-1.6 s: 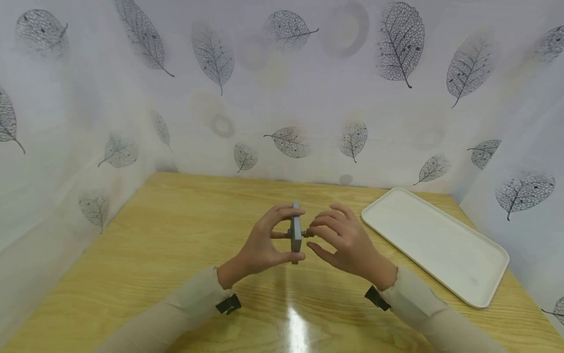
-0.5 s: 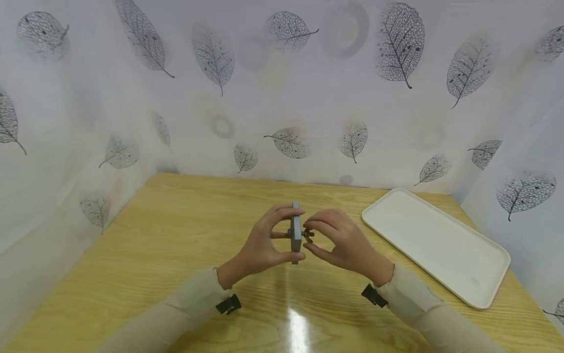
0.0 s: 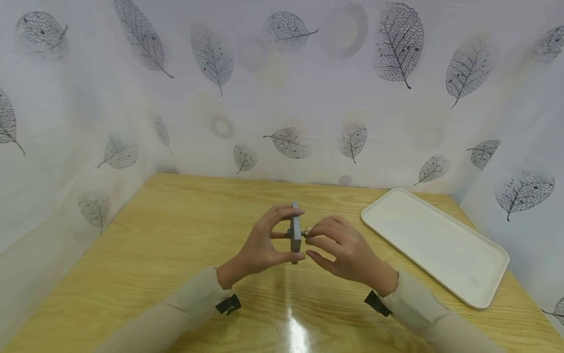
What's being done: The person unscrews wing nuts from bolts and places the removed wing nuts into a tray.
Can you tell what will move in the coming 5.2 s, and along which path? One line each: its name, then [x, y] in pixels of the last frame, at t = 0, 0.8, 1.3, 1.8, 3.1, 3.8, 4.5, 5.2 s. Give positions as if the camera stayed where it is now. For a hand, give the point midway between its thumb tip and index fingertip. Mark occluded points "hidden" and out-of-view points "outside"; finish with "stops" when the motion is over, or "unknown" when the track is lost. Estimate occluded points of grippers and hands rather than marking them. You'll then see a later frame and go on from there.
right hand: [306, 248] [305, 238] [307, 242] [305, 235] [305, 234] [307, 244] [306, 235] [307, 238]

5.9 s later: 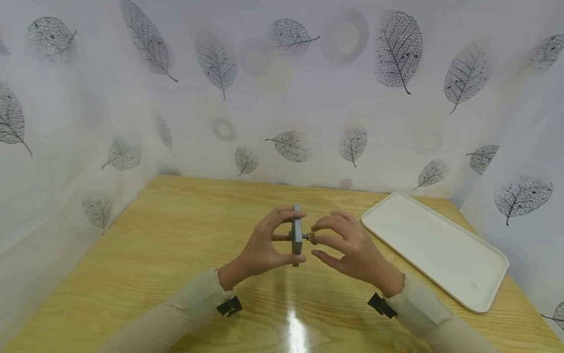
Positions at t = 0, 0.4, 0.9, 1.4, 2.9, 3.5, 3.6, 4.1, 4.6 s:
right hand: [312, 247] [309, 240] [310, 239] [311, 243] [310, 236] [312, 246] [311, 243] [309, 238] [311, 245]

